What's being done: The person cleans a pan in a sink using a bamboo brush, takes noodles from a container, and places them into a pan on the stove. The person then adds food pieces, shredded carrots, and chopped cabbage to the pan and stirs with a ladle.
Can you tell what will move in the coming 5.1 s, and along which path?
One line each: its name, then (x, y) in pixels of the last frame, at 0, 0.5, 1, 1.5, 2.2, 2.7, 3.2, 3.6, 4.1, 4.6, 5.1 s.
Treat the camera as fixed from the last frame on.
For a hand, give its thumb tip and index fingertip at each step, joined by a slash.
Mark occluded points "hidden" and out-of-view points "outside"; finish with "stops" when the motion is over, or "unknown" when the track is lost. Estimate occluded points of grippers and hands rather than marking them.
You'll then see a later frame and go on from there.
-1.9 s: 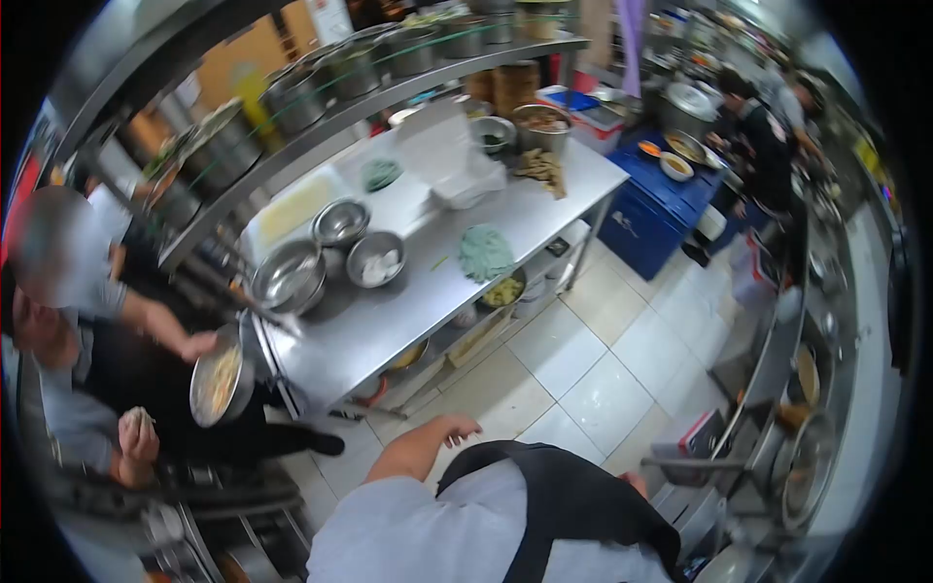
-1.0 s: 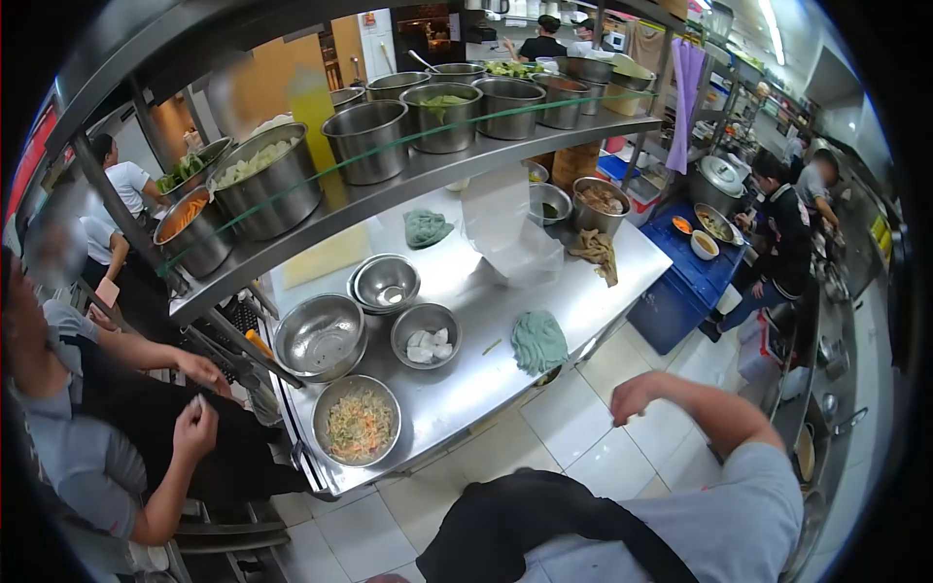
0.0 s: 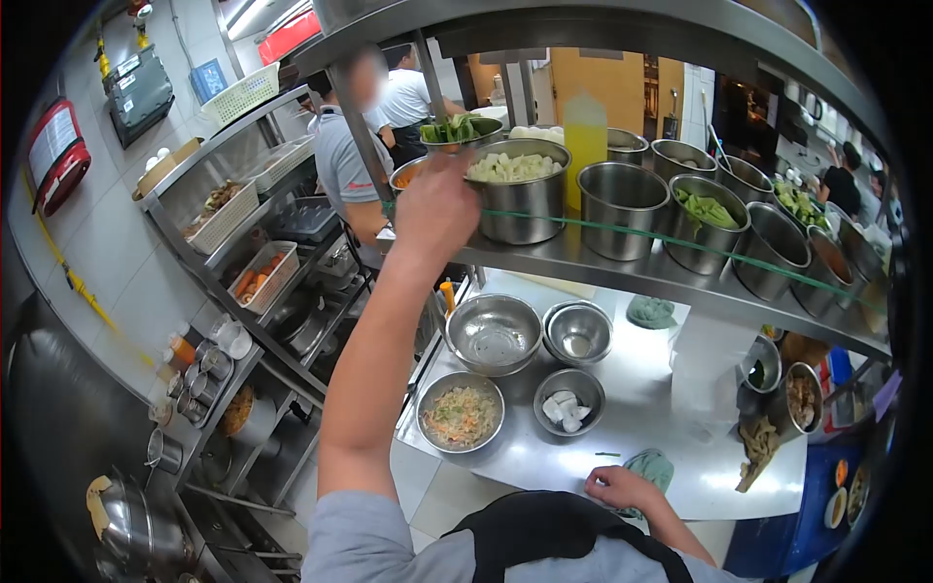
small steel container of shredded carrots: (407, 179) (440, 164) (341, 433) (265, 541) (190, 567) (171, 579) (163, 569) (158, 558) stops
handful of shredded carrots: hidden hidden hidden hidden hidden (178, 578) outside outside stops
left hand: (469, 185)/(467, 158) (439, 163)/(425, 164) (343, 440)/(332, 443) (275, 571)/(266, 567) (190, 564)/(188, 564) (165, 573)/(164, 574) outside outside outside (158, 557)/(160, 562) outside
right hand: (586, 488)/(590, 486) (600, 481)/(604, 477) (452, 463)/(456, 471) (280, 530)/(279, 532) (184, 560)/(186, 558) (165, 571)/(167, 571) (159, 561)/(161, 561) (154, 549)/(157, 548) (158, 546)/(161, 546) (159, 556)/(160, 552) (159, 545)/(161, 546)

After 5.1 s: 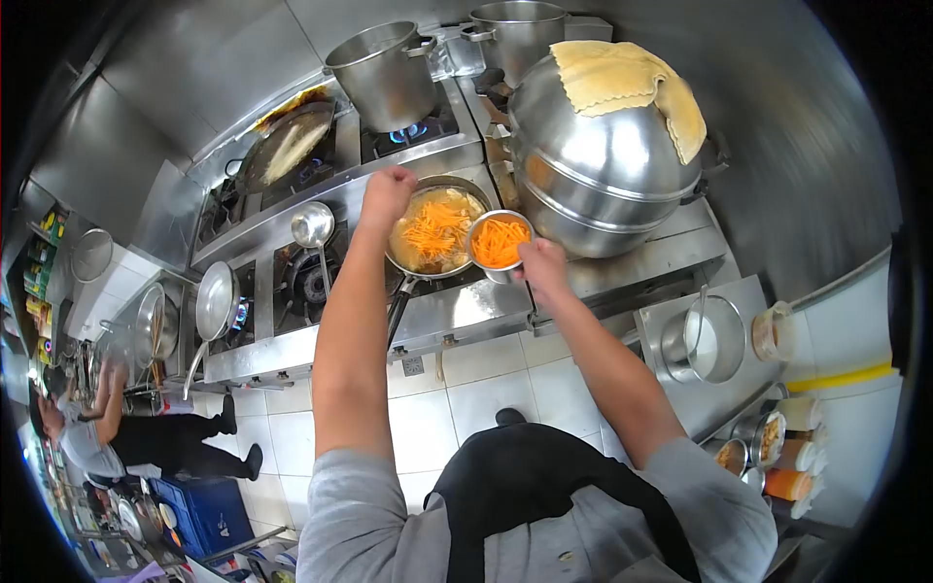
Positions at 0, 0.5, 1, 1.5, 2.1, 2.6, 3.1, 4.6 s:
small steel container of shredded carrots: (500, 243) (335, 431) hidden hidden hidden hidden hidden hidden
steel pot of chopped cabbage: hidden hidden hidden hidden hidden hidden outside (435, 396)
left hand: (411, 178)/(407, 179) (353, 464)/(330, 453) unknown
right hand: (519, 246)/(516, 252) (361, 409)/(357, 406) outside (334, 548)/(340, 543) (334, 531)/(338, 525) (361, 527)/(363, 519) (312, 549)/(322, 547) (468, 377)/(486, 382)

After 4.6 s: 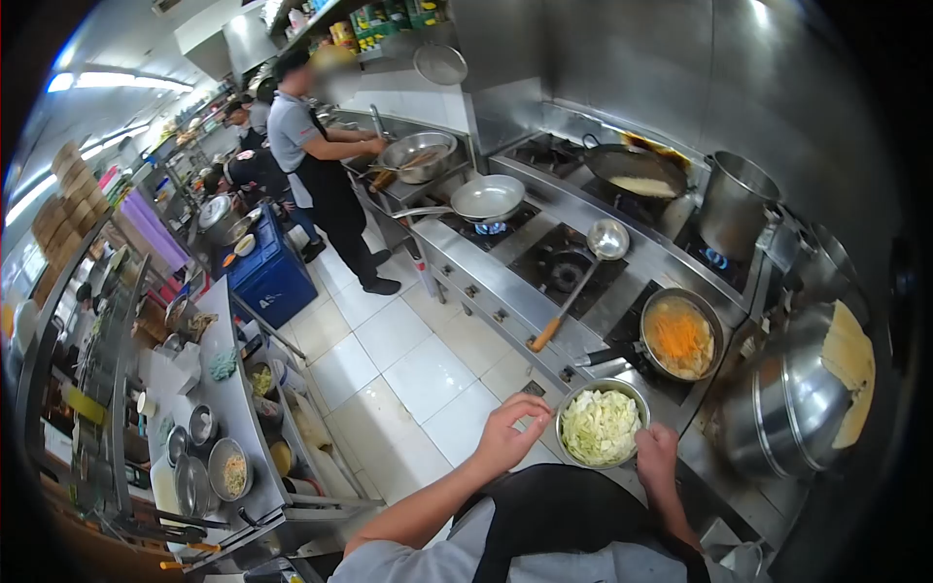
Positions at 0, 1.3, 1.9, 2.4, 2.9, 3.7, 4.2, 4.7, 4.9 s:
steel pot of chopped cabbage: (602, 424) (671, 413) (689, 364) (699, 357) (709, 354) (716, 369) (719, 359) (712, 400) (701, 389)
handful of chopped cabbage: hidden hidden hidden hidden (719, 281) (681, 330) stops
left hand: (547, 419)/(545, 418) (671, 436)/(701, 398) (691, 386)/(709, 355) (699, 364)/(706, 355) (722, 290)/(716, 274) (706, 365)/(723, 354) (710, 332)/(721, 321) (698, 333)/(696, 328) (706, 385)/(715, 371)
right hand: (641, 435)/(646, 449) (701, 426)/(700, 438) (719, 363)/(715, 372) (722, 362)/(715, 361) (729, 361)/(725, 371) (734, 382)/(730, 396) (737, 372)/(731, 381) (733, 418)/(726, 421) (722, 405)/(717, 402)

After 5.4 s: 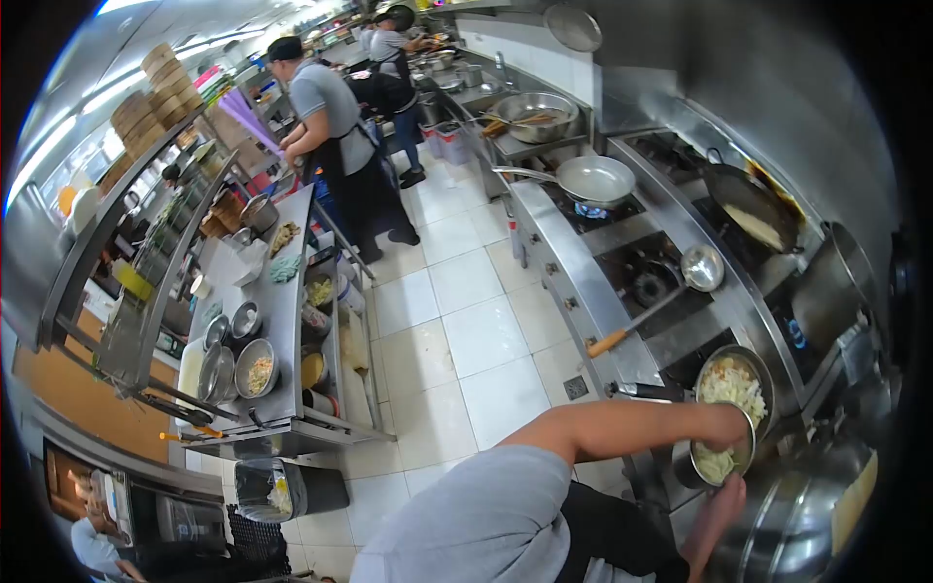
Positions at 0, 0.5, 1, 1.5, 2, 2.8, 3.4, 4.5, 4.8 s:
steel pot of chopped cabbage: (714, 447) (725, 482) (466, 346) (241, 330) (121, 260) (133, 301) stops
left hand: (714, 449)/(724, 441) (741, 382)/(743, 365) (360, 411)/(351, 393) (252, 347)/(239, 347) (127, 254)/(122, 263) (132, 285)/(126, 297) (147, 246)/(147, 248) (147, 265)/(147, 269) (142, 268)/(143, 268)
right hand: (733, 473)/(730, 475) (736, 510)/(732, 507) (498, 347)/(499, 352) (268, 301)/(269, 311) (375, 259)/(379, 258) (381, 245)/(388, 247) (360, 254)/(367, 255) (369, 293)/(378, 294) (399, 291)/(406, 295)

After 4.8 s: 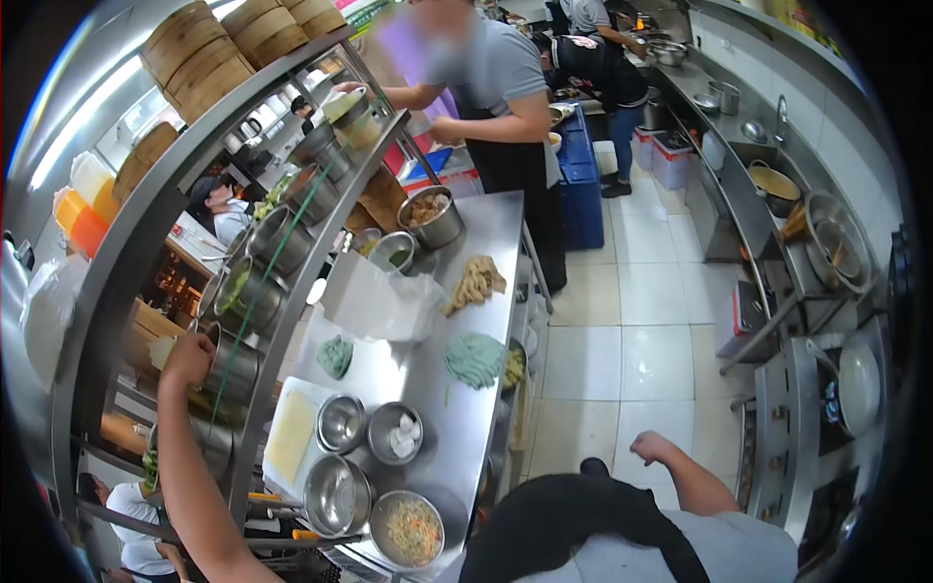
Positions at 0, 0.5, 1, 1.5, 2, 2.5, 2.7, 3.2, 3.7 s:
left hand: (206, 358)/(208, 358) (208, 344)/(208, 341) (585, 559)/(580, 551) unknown
right hand: (630, 450)/(633, 452) (652, 563)/(659, 557) outside outside outside (793, 565)/(796, 572) (795, 551)/(796, 553) unknown

